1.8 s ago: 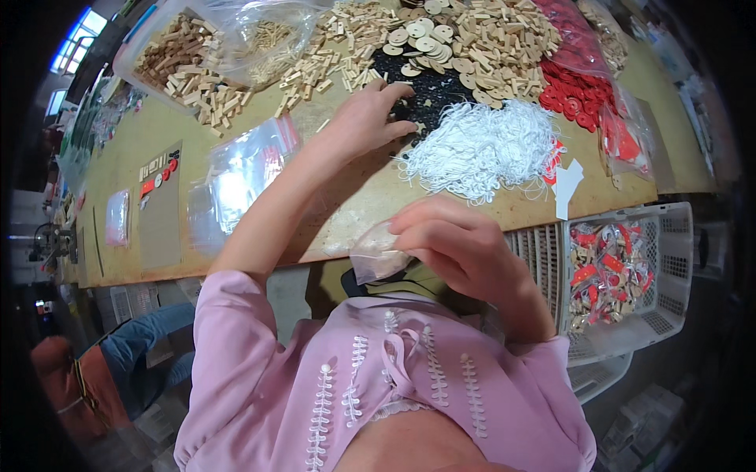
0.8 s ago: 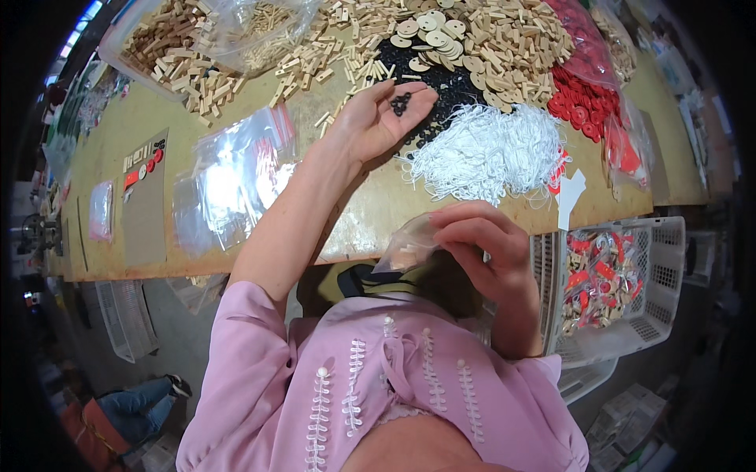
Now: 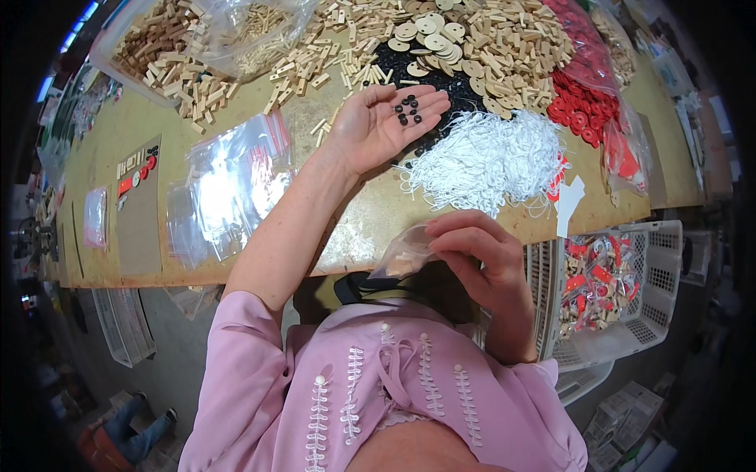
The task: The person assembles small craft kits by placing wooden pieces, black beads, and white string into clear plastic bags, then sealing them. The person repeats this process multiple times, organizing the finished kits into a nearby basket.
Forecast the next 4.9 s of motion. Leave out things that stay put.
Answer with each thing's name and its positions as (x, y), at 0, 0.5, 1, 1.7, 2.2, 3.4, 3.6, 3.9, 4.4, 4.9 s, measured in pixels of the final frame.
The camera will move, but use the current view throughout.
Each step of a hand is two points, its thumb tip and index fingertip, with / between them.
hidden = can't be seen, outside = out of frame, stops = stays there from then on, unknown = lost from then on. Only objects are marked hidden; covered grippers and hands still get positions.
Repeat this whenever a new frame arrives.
clear zip bag: (404, 254) (408, 167) (400, 165) (458, 215) (508, 204) (526, 204) (521, 191) (512, 196) (522, 193) (512, 200)
handful of black beads: (408, 110) (389, 88) hidden hidden hidden hidden hidden hidden hidden hidden
round wooden disc: hidden hidden hidden (419, 41) (528, 197) hidden hidden hidden hidden hidden
half-round wooden piece: hidden hidden hidden hidden hidden (522, 87) (542, 189) hidden hidden hidden
small wooden blocks: hidden hidden hidden hidden hidden hidden hidden hidden (521, 140) (511, 205)
left hand: (390, 85)/(433, 88) (348, 35)/(409, 54) (331, 76)/(433, 105) (410, 53)/(417, 45) (518, 183)/(526, 170) (518, 101)/(521, 85) (535, 185)/(550, 163) (491, 87)/(479, 73) (514, 147)/(525, 130) (475, 73)/(480, 65)
right hand: (441, 249)/(437, 246) (431, 183)/(428, 172) (400, 187)/(399, 175) (482, 233)/(489, 228) (519, 229)/(524, 219) (537, 232)/(542, 224) (533, 227)/(538, 217) (524, 229)/(530, 218) (525, 227)/(532, 217) (520, 231)/(525, 224)

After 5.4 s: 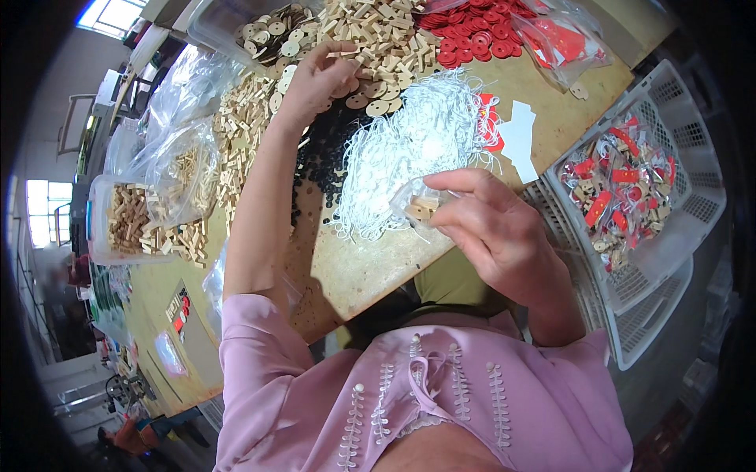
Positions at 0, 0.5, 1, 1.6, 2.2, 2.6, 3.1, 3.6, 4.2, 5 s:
clear zip bag: (418, 203) (424, 203) (401, 213) (308, 291) (370, 216) (363, 224) (338, 203) (366, 219) (322, 215) (345, 228)
small wooden pieces: hidden (387, 75) (358, 168) hidden hidden hidden hidden hidden hidden hidden
red plastic wheels: hidden hidden hidden hidden hidden hidden hidden (368, 191) (323, 206) (350, 214)
left hand: (352, 60)/(354, 59) (382, 74)/(384, 68) (379, 183)/(394, 155) (283, 283)/(281, 218) (351, 236)/(345, 235) (356, 247)/(350, 246) (346, 230)/(338, 229) (366, 236)/(356, 231) (313, 223)/(310, 220) (333, 226)/(328, 221)
right hand: (446, 227)/(440, 219) (456, 222)/(448, 214) (436, 222)/(428, 218) (354, 276)/(342, 275) (470, 86)/(465, 73) (482, 57)/(492, 45) (492, 39)/(497, 30) (374, 176)/(355, 171) (477, 94)/(462, 84) (549, 111)/(538, 101)

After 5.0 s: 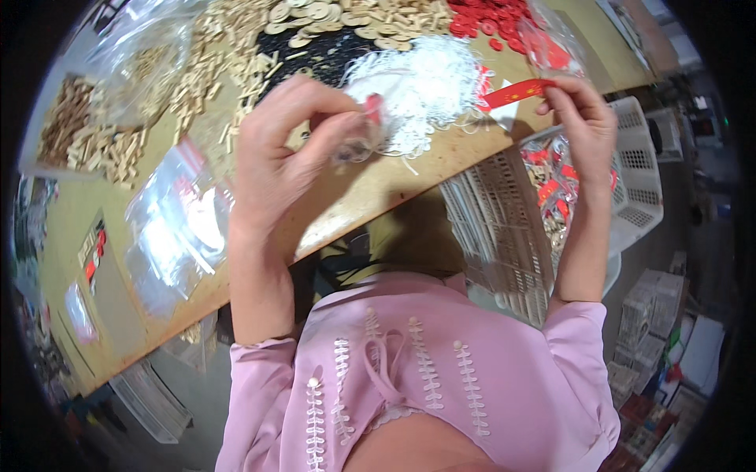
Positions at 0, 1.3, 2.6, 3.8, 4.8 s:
clear zip bag: (360, 124) (340, 160) (345, 159) (384, 216) (365, 199)
red plastic wheels: (372, 110) hidden hidden hidden (384, 178)
red flag sticker: (515, 93) (353, 126) (352, 152) (392, 223) hidden
white string: hidden hidden hidden (334, 139) (267, 169)
left hand: (346, 119)/(343, 112) (335, 145)/(326, 139) (358, 201)/(332, 137) (327, 133)/(327, 126) (255, 157)/(252, 152)
right hand: (548, 90)/(541, 80) (365, 98)/(355, 102) (356, 148)/(358, 143) (412, 213)/(405, 200) (393, 209)/(390, 199)

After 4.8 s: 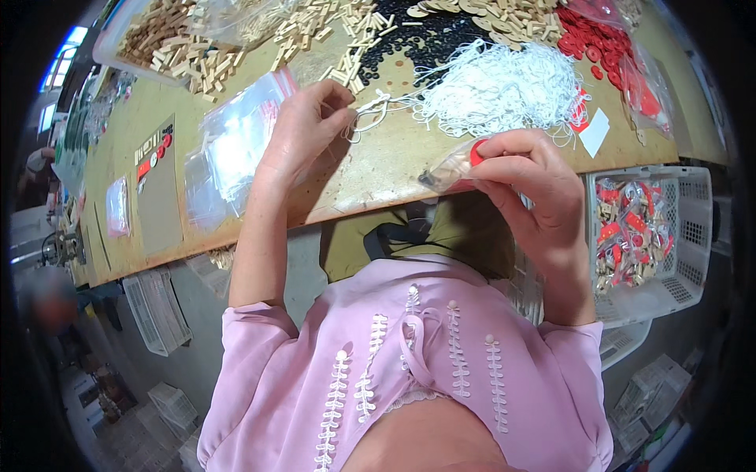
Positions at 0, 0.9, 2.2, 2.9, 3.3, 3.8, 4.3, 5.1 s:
clear zip bag: (455, 168) (397, 136) (416, 154) (379, 153) (401, 152) (417, 156) (458, 221) hidden
red plastic wheels: (478, 153) (408, 124) hidden hidden hidden hidden hidden hidden
red flag sticker: hidden hidden hidden (391, 160) (402, 158) (427, 167) (457, 229) hidden
white string: (358, 119) (396, 82) hidden hidden hidden hidden hidden hidden
left hand: (350, 104)/(347, 99) (335, 68)/(340, 48) (433, 190)/(423, 147) (382, 169)/(370, 127) (382, 134)/(383, 130) (400, 141)/(395, 129) (403, 216)/(399, 209) (304, 155)/(288, 157)
right hand: (477, 186)/(479, 174) (422, 154)/(414, 143) (441, 155)/(414, 145) (409, 144)/(399, 134) (429, 131)/(425, 115) (433, 131)/(424, 128) (484, 203)/(483, 195) (458, 169)/(446, 162)

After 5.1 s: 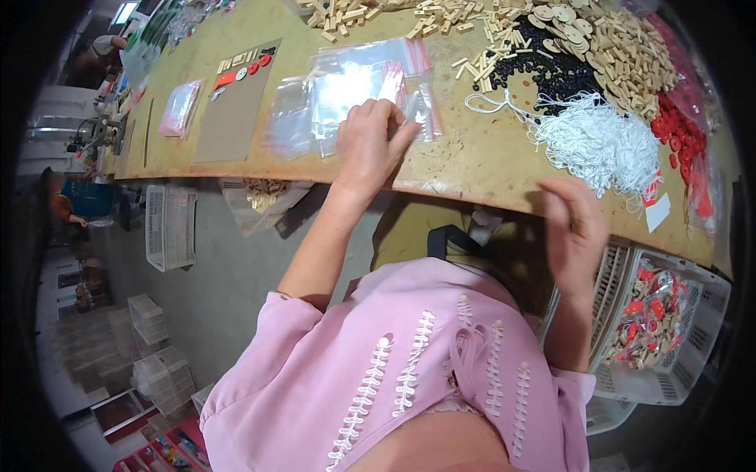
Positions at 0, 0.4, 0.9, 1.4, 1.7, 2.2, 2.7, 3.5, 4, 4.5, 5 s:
clear zip bag: (408, 118) (393, 124) (447, 159) (452, 159) (465, 151) (430, 121) (454, 100) (460, 90) (470, 74) (458, 128) (461, 121)
short wooden blocks: hidden hidden hidden hidden hidden (354, 17) (360, 10) (463, 110) (468, 93) (472, 147) hidden
flat wooden pieces: hidden hidden hidden hidden hidden hidden hidden (403, 29) (433, 17) hidden hidden
left hand: (412, 126)/(395, 121) (378, 121)/(376, 118) (432, 138)/(427, 122) (439, 138)/(438, 132) (443, 176)/(438, 171) (359, 33)/(370, 21) (358, 17)/(359, 7) (408, 27)/(401, 25) (440, 24)/(442, 17) (471, 32)/(467, 29) (493, 44)/(482, 35)
right hand: (555, 194)/(547, 185) (463, 150)/(453, 141) (458, 151)/(454, 159) (465, 148)/(463, 164) (486, 141)/(482, 145) (459, 116)/(449, 109) (464, 81)/(459, 76) (469, 75)/(464, 70) (480, 68)/(477, 63) (463, 108)/(457, 105) (462, 102)/(454, 100)

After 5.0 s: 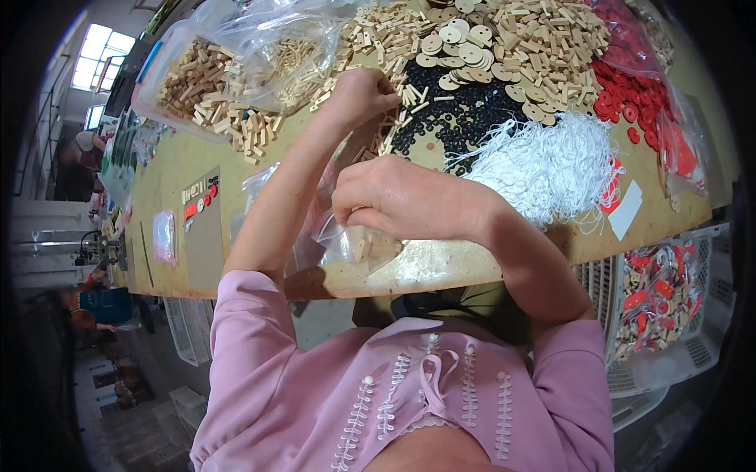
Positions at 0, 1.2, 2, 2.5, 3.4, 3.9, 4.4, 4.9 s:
clear zip bag: (357, 238) (359, 185) (346, 205) (429, 306) (437, 296) (425, 296) stops
thin wooden dowels: (396, 97) (342, 139) hidden hidden hidden hidden hidden hidden
left hand: (398, 100)/(387, 94) (340, 149)/(340, 147) (316, 130)/(323, 133) (465, 129)/(456, 91) (420, 100)/(457, 109) (422, 107)/(463, 108) (432, 132)/(463, 108) (432, 147)/(466, 108)
right hand: (352, 219)/(347, 217) (373, 172)/(368, 167) (358, 190)/(352, 186) (458, 322)/(448, 313) (466, 298)/(458, 298) (456, 299)/(449, 298) unknown

